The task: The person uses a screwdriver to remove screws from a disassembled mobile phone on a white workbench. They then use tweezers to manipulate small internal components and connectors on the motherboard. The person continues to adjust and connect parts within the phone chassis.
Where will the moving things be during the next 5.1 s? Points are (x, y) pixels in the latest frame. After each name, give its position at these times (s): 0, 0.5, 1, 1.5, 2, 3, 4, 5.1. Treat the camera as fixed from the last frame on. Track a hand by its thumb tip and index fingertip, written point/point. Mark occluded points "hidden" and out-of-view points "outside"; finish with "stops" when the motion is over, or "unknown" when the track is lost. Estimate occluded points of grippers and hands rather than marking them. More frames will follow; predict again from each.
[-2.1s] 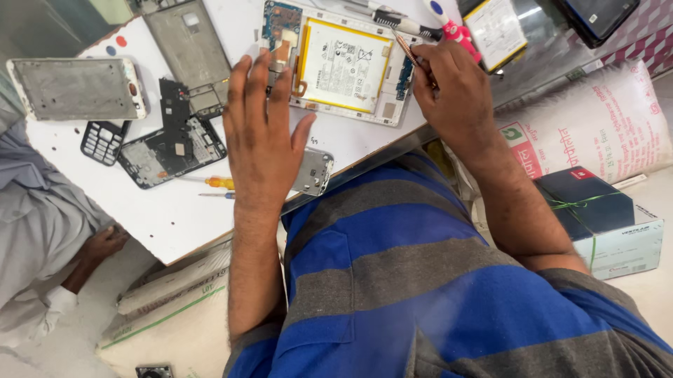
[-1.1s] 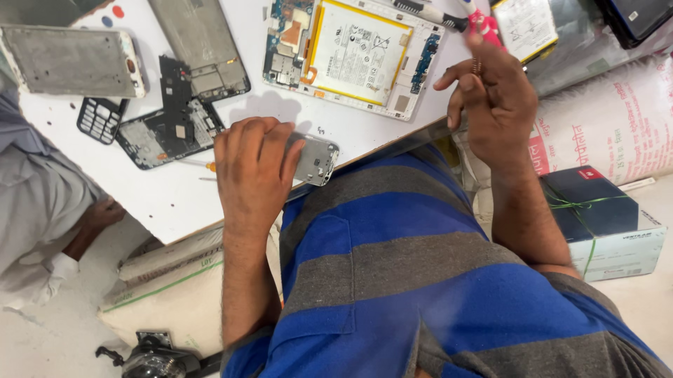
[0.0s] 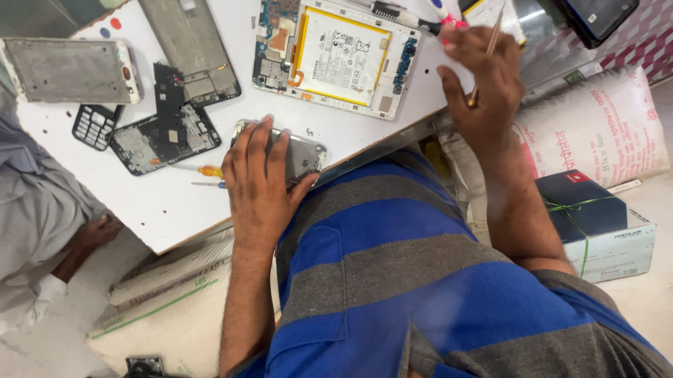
copper precision screwdriver: (487, 55) (472, 26) (460, 19) (473, 9) (474, 20) (393, 72) (401, 63) (415, 77)
opened white tablet with yellow-edged battery: (336, 57) (336, 57) (336, 57) (336, 57) (346, 57) (334, 56) (341, 50) (337, 71)
small grey phone frame: (280, 153) (275, 153) (278, 159) (278, 159) (278, 159) (278, 159) (278, 159) (267, 158)
pink-handled toothbrush: (450, 23) (450, 30) (449, 3) outside (464, 0) (454, 32) stops
left hand: (318, 180)/(283, 135) (312, 183)/(281, 138) (322, 147)/(292, 111) (314, 116)/(274, 63) (320, 109)/(277, 58) (297, 113)/(267, 75) (298, 119)/(283, 84) (291, 145)/(287, 137)
right hand: (440, 64)/(449, 49) (431, 46)/(441, 28) (429, 37)/(430, 29) (438, 32)/(442, 28) (436, 35)/(442, 37) (369, 105)/(369, 91) (388, 81)/(383, 82) (380, 90)/(379, 91)

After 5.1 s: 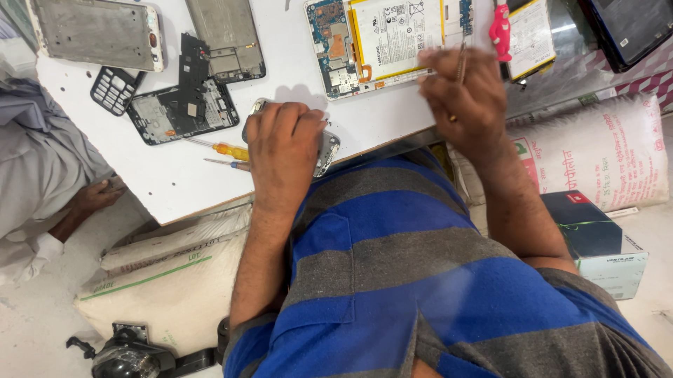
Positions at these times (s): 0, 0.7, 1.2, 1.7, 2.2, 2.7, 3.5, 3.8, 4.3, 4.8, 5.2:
copper precision screwdriver: (460, 76) (367, 137) (366, 136) (368, 133) (367, 101) (356, 119) (348, 117) (338, 118) (323, 107) (328, 92) (337, 91)
left hand: (322, 125)/(320, 116) (341, 184)/(302, 147) (332, 180)/(304, 150) (332, 184)/(304, 150) (319, 160)/(297, 145) (313, 160)/(296, 148) (309, 159)/(294, 148) (307, 157)/(292, 148) stops
right hand: (421, 83)/(422, 84) (362, 149)/(357, 145) (365, 150)/(359, 146) (364, 150)/(360, 144) (344, 131)/(344, 118) (345, 132)/(342, 130) (346, 129)/(339, 131) (331, 129)/(329, 128) (317, 120)/(316, 120) (327, 112)/(322, 110) (320, 131)/(330, 115)

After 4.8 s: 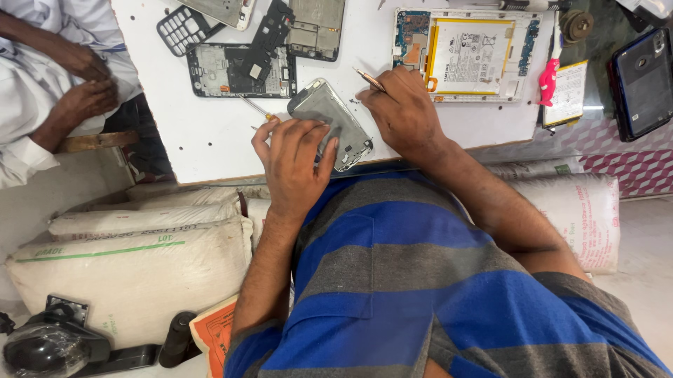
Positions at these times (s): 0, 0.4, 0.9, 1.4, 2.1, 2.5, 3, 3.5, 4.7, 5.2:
copper precision screwdriver: (374, 83) (384, 84) (393, 80) (371, 96) (529, 129) (491, 114) (489, 114) (487, 109) (480, 112) (480, 109)
left hand: (336, 138)/(324, 128) (334, 138)/(324, 128) (333, 137)/(323, 126) (334, 138)/(324, 127) (301, 236)/(289, 249) (319, 162)/(321, 158) (333, 129)/(342, 126) (313, 109)/(332, 99) (295, 98)/(321, 81) (300, 97)/(321, 80)
right hand: (367, 102)/(364, 99) (357, 118)/(371, 105) (374, 105)/(381, 100) (362, 112)/(364, 106) (568, 153)/(505, 142) (542, 120)/(466, 106) (534, 123)/(463, 107) (528, 116)/(467, 96) (519, 116)/(462, 101) (497, 104)/(462, 98)

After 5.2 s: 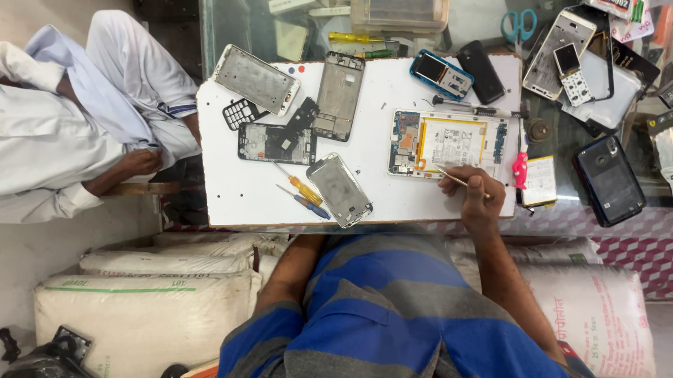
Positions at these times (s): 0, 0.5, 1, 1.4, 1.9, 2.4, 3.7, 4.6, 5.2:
copper precision screwdriver: (464, 183) (469, 174) (465, 148) stops
small grey phone frame: (340, 190) (340, 190) (340, 190) (340, 190) (344, 190) (343, 184) (342, 110) (341, 90) (329, 97)
left hand: (323, 168)/(342, 157) (327, 193)/(329, 179) (321, 240)/(314, 237) (340, 242)/(324, 236) (366, 237)/(338, 190) (360, 226)/(346, 200) (332, 144)/(328, 146) (326, 128)/(328, 125) (298, 175)/(297, 167)
right hand: (475, 178)/(450, 174) (453, 170)/(458, 163) (455, 149)/(486, 128) (458, 148)/(492, 126) (460, 146)/(495, 124) (458, 142)/(492, 119) (457, 143)/(488, 118) (460, 139)/(491, 116) (458, 145)/(491, 124)

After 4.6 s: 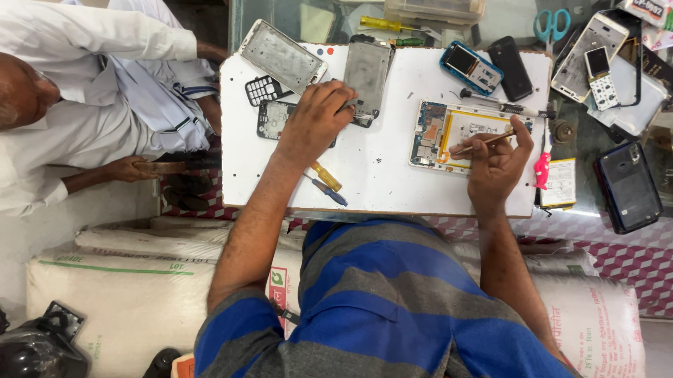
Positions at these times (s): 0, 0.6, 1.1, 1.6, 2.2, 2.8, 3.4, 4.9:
pair of small yellow and blue screwdrivers: (326, 183) (326, 183) (316, 191) (317, 192) (320, 195) (330, 184) (434, 86) hidden
left hand: (346, 117)/(348, 115) (315, 161)/(315, 153) (315, 196)/(326, 181) (315, 190)/(327, 177) (316, 194)/(328, 181) (317, 190)/(330, 179) (392, 89)/(409, 78) (409, 161)/(411, 138)
right hand: (477, 140)/(510, 120) (473, 147)/(508, 129) (474, 140)/(507, 122) (473, 141)/(508, 121) (471, 141)/(505, 120) (471, 144)/(503, 125) (474, 150)/(507, 128) (474, 151)/(518, 133)

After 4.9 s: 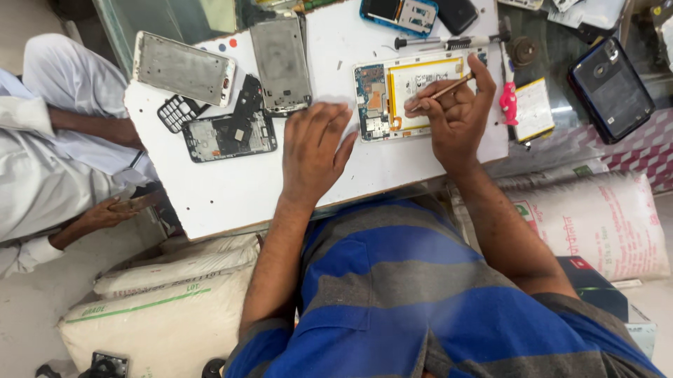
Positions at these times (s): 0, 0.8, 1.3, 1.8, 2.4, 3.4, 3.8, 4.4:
copper precision screwdriver: (443, 90) (414, 55) (411, 52) (408, 40) (400, 33) (380, 61) hidden hidden
left hand: (355, 135)/(347, 111) (247, 147)/(265, 136) (290, 148)/(304, 147) (289, 116)/(298, 123) (273, 132)/(284, 127) (290, 132)/(282, 129) (300, 144)/(292, 132) (298, 141)/(291, 137)
right hand: (427, 96)/(469, 61) (406, 63)/(444, 23) (402, 64)/(432, 11) (400, 49)/outside (391, 40)/(402, 13) (393, 47)/(391, 49) (391, 51)/(388, 59) (401, 54)/(413, 56)

